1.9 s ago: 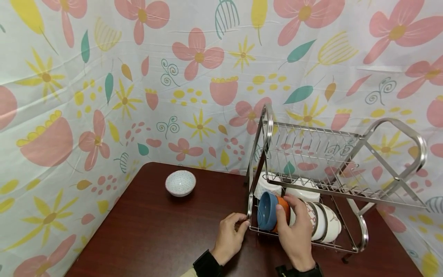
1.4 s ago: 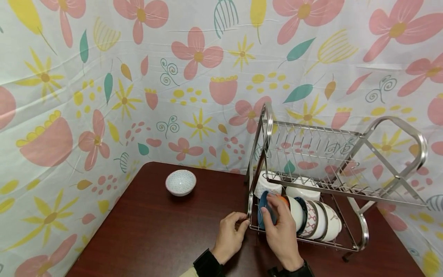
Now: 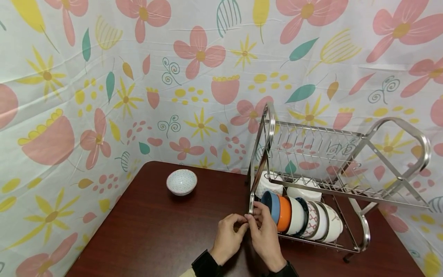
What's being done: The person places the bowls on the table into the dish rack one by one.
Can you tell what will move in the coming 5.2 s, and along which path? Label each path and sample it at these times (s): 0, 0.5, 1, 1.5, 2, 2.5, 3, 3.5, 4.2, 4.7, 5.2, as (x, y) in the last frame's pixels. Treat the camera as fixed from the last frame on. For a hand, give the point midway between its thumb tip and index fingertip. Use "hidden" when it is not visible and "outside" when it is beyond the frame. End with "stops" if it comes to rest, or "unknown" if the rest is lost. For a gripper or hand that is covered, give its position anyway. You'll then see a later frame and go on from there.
pale blue-white patterned bowl with red rim: (181, 182) (181, 182) (181, 182) (181, 182) (181, 182) (181, 182) (182, 182) (182, 183) (189, 183) (201, 188) (214, 201)
left hand: (255, 224) (249, 219) (226, 195) (194, 180) (181, 178) (176, 186) (176, 186) (176, 186) (185, 186) (196, 192) (208, 204)

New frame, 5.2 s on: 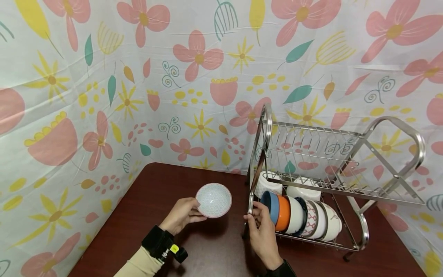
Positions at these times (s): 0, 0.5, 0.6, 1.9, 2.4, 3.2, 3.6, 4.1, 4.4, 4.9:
pale blue-white patterned bowl with red rim: (213, 200) (223, 208) (225, 210) (234, 210) (242, 211) (261, 209) (269, 211) (286, 215) (300, 213) (319, 209)
left hand: (208, 204) (217, 212) (219, 213) (228, 209) (231, 205) (252, 218) (258, 219) stops
right hand: (257, 209) (256, 209) (256, 209) (257, 208) (265, 206) (283, 203) (291, 203) (303, 204) (312, 204) (323, 205)

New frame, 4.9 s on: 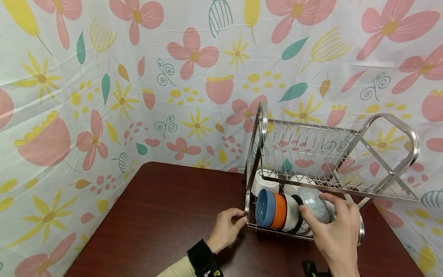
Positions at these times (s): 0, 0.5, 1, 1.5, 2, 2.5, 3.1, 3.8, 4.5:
pale blue-white patterned bowl with red rim: (315, 207) (331, 206) (332, 206) (330, 208) (330, 211) (332, 212) (336, 214) (338, 217) (341, 222)
right hand: (319, 202) (335, 202) (338, 203) (339, 205) (337, 206) (339, 207) (341, 205) (337, 204) (302, 199)

